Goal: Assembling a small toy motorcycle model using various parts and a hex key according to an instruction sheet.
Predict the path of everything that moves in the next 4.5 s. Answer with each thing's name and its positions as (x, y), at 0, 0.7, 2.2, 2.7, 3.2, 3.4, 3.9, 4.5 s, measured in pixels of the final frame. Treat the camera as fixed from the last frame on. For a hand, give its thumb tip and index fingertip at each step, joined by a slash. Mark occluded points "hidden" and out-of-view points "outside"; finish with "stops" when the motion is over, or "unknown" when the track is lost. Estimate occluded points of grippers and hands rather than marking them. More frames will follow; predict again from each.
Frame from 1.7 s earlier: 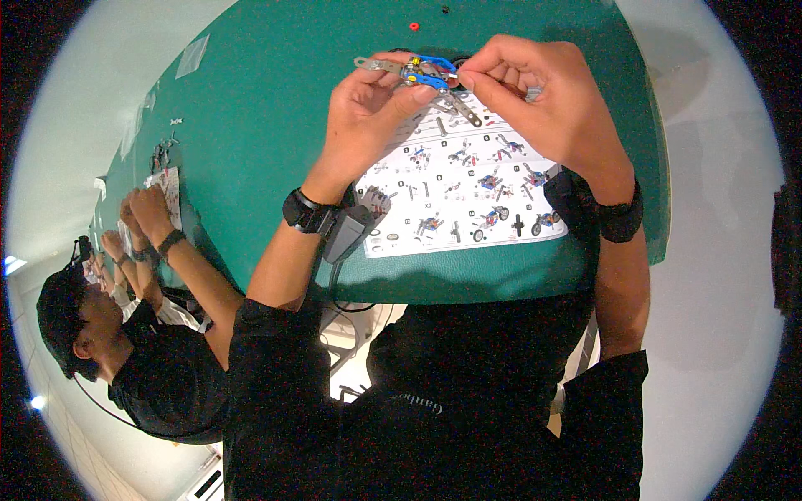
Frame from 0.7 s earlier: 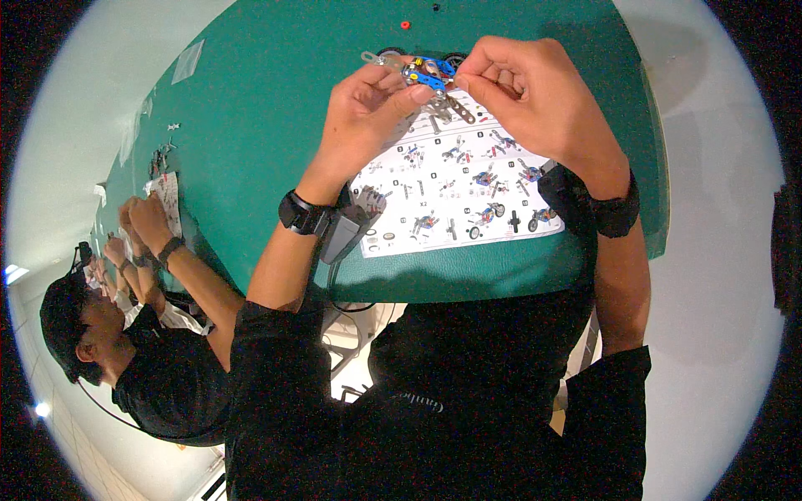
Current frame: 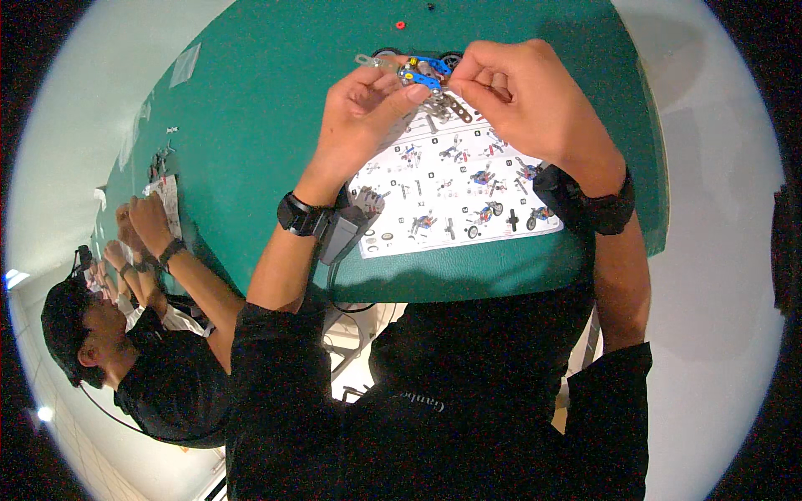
toy motorcycle assembly: (422, 78) (404, 70) (421, 76) (425, 86) (419, 82) (406, 76) stops
silver hex key: (455, 79) (477, 70) (473, 77) (477, 83) (469, 76) (435, 66) (449, 78) (458, 71)
left hand: (421, 87)/(409, 94) (381, 62)/(421, 63) (396, 63)/(431, 78) (401, 73)/(434, 93) (399, 72)/(433, 89) (388, 67)/(427, 74) (388, 79)/(410, 66) (391, 78)/(418, 73)
right hand: (465, 91)/(474, 91) (449, 78)/(458, 63) (446, 81)/(447, 66) (453, 88)/(455, 74) (447, 87)/(449, 77) (445, 75)/(443, 70) (448, 79)/(449, 70) (447, 75)/(451, 66)

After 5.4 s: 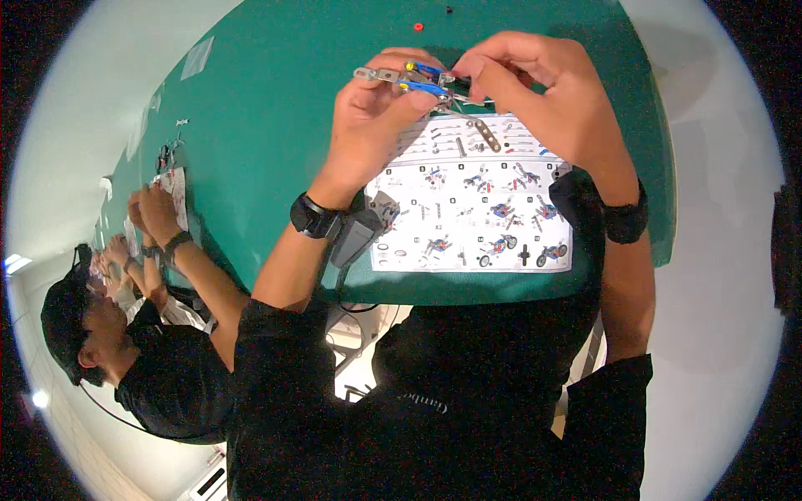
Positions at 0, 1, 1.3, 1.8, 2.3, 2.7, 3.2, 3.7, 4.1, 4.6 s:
right hand: (476, 76)/(475, 64) (467, 78)/(465, 82) (472, 77)/(455, 70) (462, 80)/(449, 71) (463, 80)/(453, 70) (462, 85)/(448, 74) (451, 86)/(440, 67) (453, 83)/(453, 76) (463, 84)/(447, 58) (465, 80)/(461, 63)

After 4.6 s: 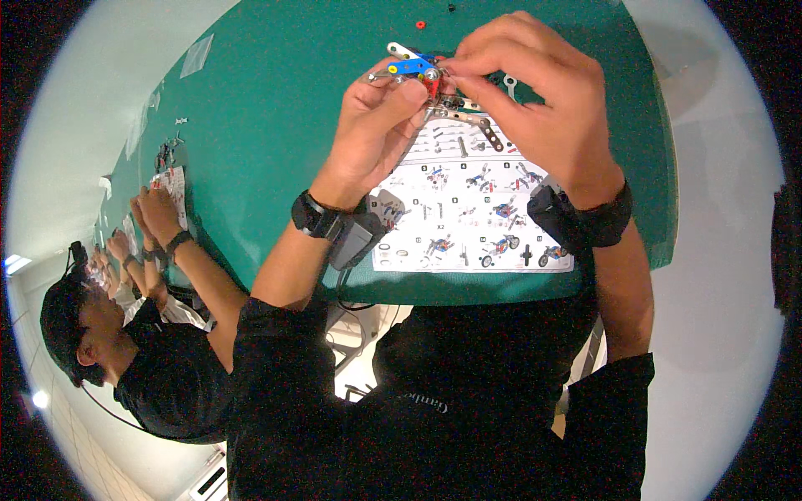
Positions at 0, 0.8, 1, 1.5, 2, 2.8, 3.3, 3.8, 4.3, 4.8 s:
toy motorcycle assembly: (425, 81) (423, 74) (422, 72) (428, 73) (431, 78) (452, 92) (455, 97) (460, 107) (436, 91) (421, 94)
left hand: (409, 88)/(426, 66) (406, 80)/(415, 72) (404, 77)/(422, 64) (408, 75)/(433, 68) (409, 79)/(436, 74) (445, 99)/(454, 80) (451, 106)/(453, 89) (463, 126)/(460, 101) (447, 114)/(441, 77) (427, 102)/(412, 72)
right hand: (464, 78)/(459, 62) (449, 77)/(460, 67) (453, 72)/(460, 61) (460, 70)/(454, 53) (462, 74)/(453, 57) (485, 88)/(478, 68) (486, 82)/(482, 68) (478, 88)/(477, 81) (491, 70)/(483, 66) (472, 108)/(469, 101)

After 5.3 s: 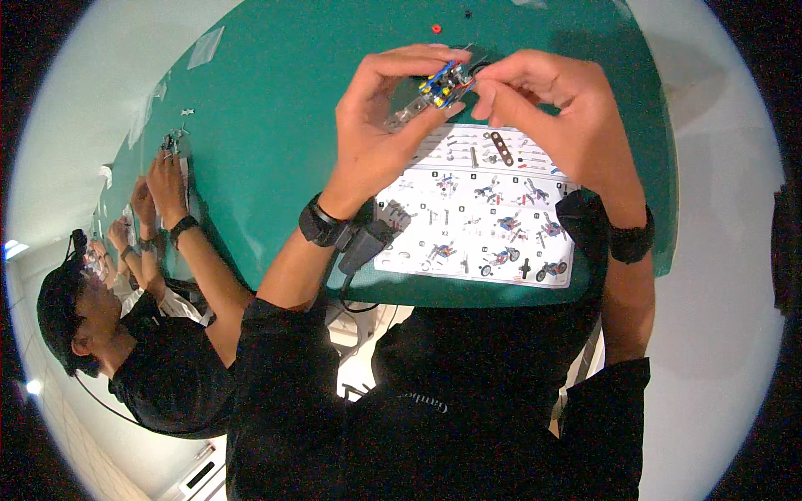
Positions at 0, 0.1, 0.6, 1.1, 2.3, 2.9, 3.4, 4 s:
toy motorcycle assembly: (444, 84) (450, 78) (465, 91) (452, 98) (458, 94) (454, 99) (459, 100) (465, 117)
small flat metal wrench: hidden hidden hidden (512, 72) (489, 82) (484, 90) (485, 92) (481, 103)
left hand: (457, 114)/(436, 72) (463, 116)/(446, 65) (467, 115)/(457, 77) (464, 125)/(459, 80) (466, 120)/(459, 79) (461, 123)/(462, 82) (458, 126)/(465, 84) (454, 108)/(466, 98)
right hand: (485, 97)/(485, 94) (493, 83)/(492, 81) (500, 87)/(505, 80) (525, 105)/(531, 90) (511, 81)/(510, 83) (505, 93)/(503, 92) (502, 96)/(501, 99) (497, 101)/(501, 106)

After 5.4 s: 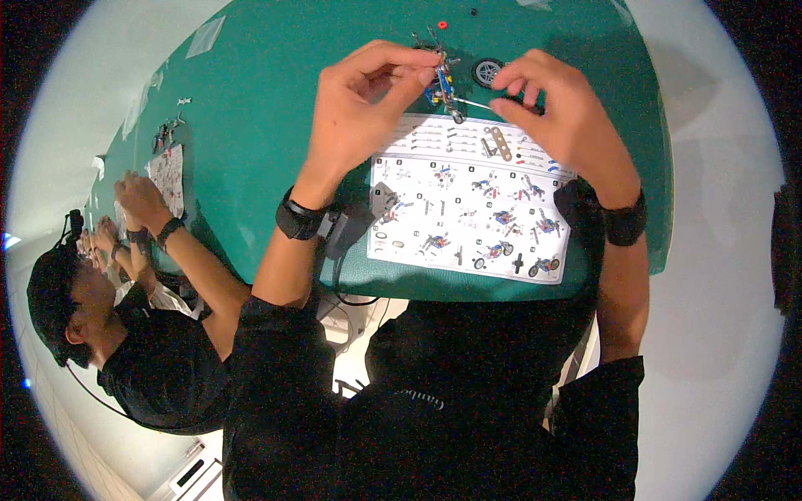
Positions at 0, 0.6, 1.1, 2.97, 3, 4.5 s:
toy motorcycle assembly: (441, 83) (429, 86) (456, 107) (458, 111) (457, 111) (449, 112)
silver hex key: (475, 104) (464, 106) (481, 79) (482, 88) stops
left hand: (424, 76)/(434, 61) (416, 75)/(425, 61) (447, 96)/(453, 84) (447, 100)/(451, 87) (447, 100)/(451, 87) (439, 102)/(446, 88)
right hand: (509, 95)/(512, 82) (488, 100)/(489, 93) (495, 79)/(489, 78) (491, 85)/(485, 101) (491, 85)/(485, 102) (504, 80)/(490, 76)

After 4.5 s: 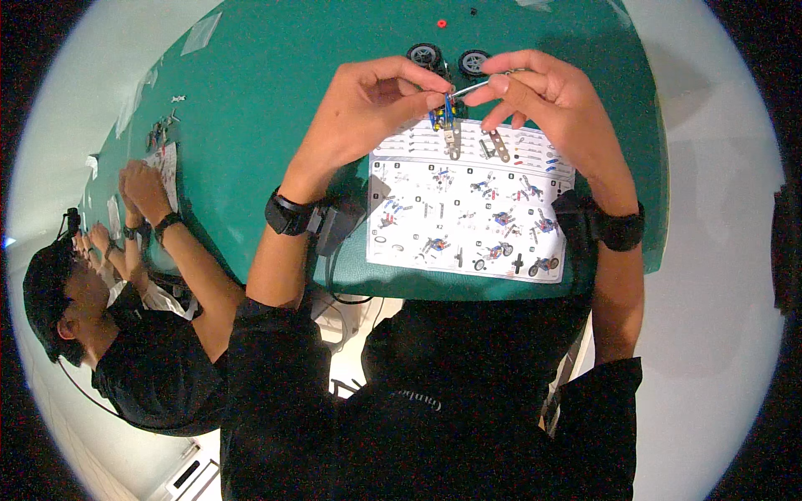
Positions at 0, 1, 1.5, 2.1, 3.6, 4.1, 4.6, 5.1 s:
toy motorcycle assembly: (446, 110) (446, 111) (448, 113) (448, 113) (451, 114) (457, 116) (463, 117) (463, 121)
silver hex key: (480, 85) (476, 96) (477, 92) (479, 90) (472, 96) (476, 97) (478, 107) (490, 114)
left hand: (437, 100)/(444, 86) (440, 100)/(445, 89) (440, 103)/(446, 92) (441, 103)/(445, 93) (442, 101)/(448, 92) (447, 115)/(457, 96) (457, 123)/(465, 91) (457, 96)/(464, 94)
right hand: (503, 79)/(488, 75) (498, 92)/(497, 90) (499, 86)/(491, 82) (499, 83)/(491, 80) (491, 100)/(490, 98) (492, 101)/(493, 98) (486, 112)/(490, 106) (475, 128)/(494, 120)

